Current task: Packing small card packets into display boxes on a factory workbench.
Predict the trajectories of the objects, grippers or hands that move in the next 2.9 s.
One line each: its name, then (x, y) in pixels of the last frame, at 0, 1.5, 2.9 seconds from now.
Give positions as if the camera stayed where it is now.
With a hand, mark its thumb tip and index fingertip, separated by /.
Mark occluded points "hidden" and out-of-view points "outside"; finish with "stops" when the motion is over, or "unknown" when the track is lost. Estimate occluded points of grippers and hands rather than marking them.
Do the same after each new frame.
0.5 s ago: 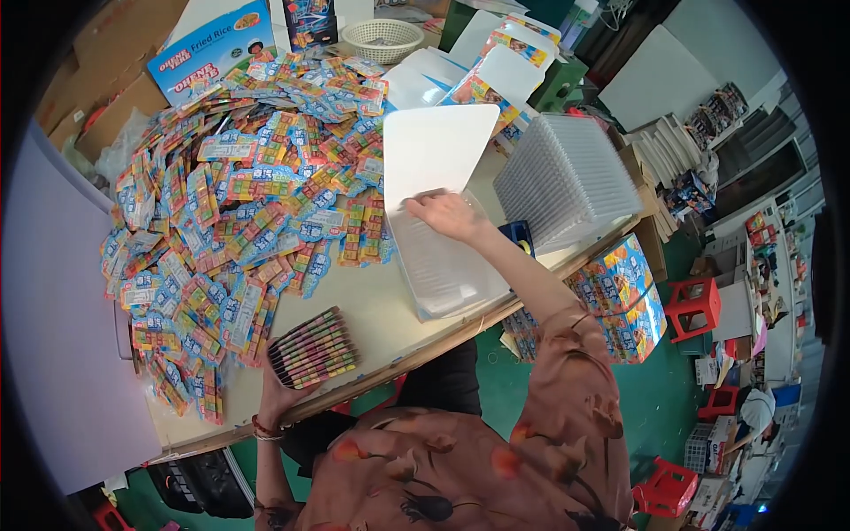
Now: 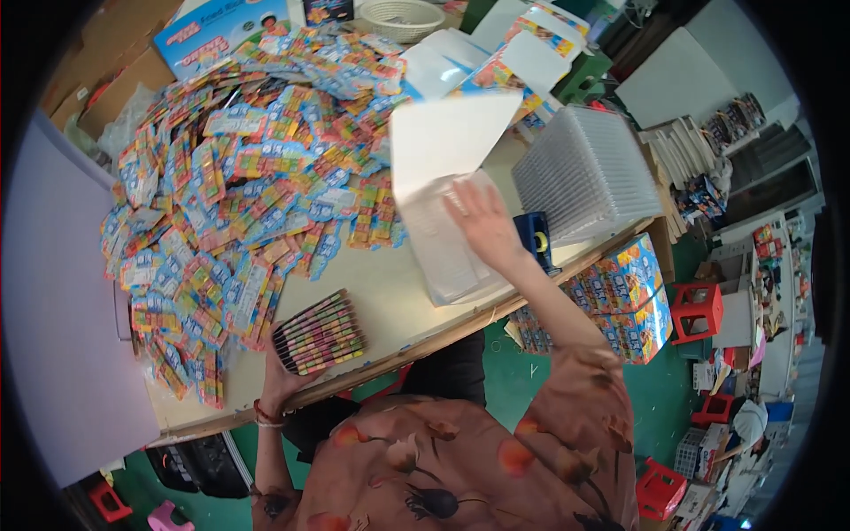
stack of colorful card packets: (319, 333) (477, 247) (437, 254)
white display box with open lid: (454, 212) (451, 204) (438, 202)
clear plastic tray: (460, 242) (465, 225) (443, 220)
left hand: (326, 371)/(283, 322) (465, 278)/(451, 217) (426, 276)/(417, 226)
right hand: (467, 214)/(456, 198) (512, 283)/(526, 216) (465, 264)/(462, 262)

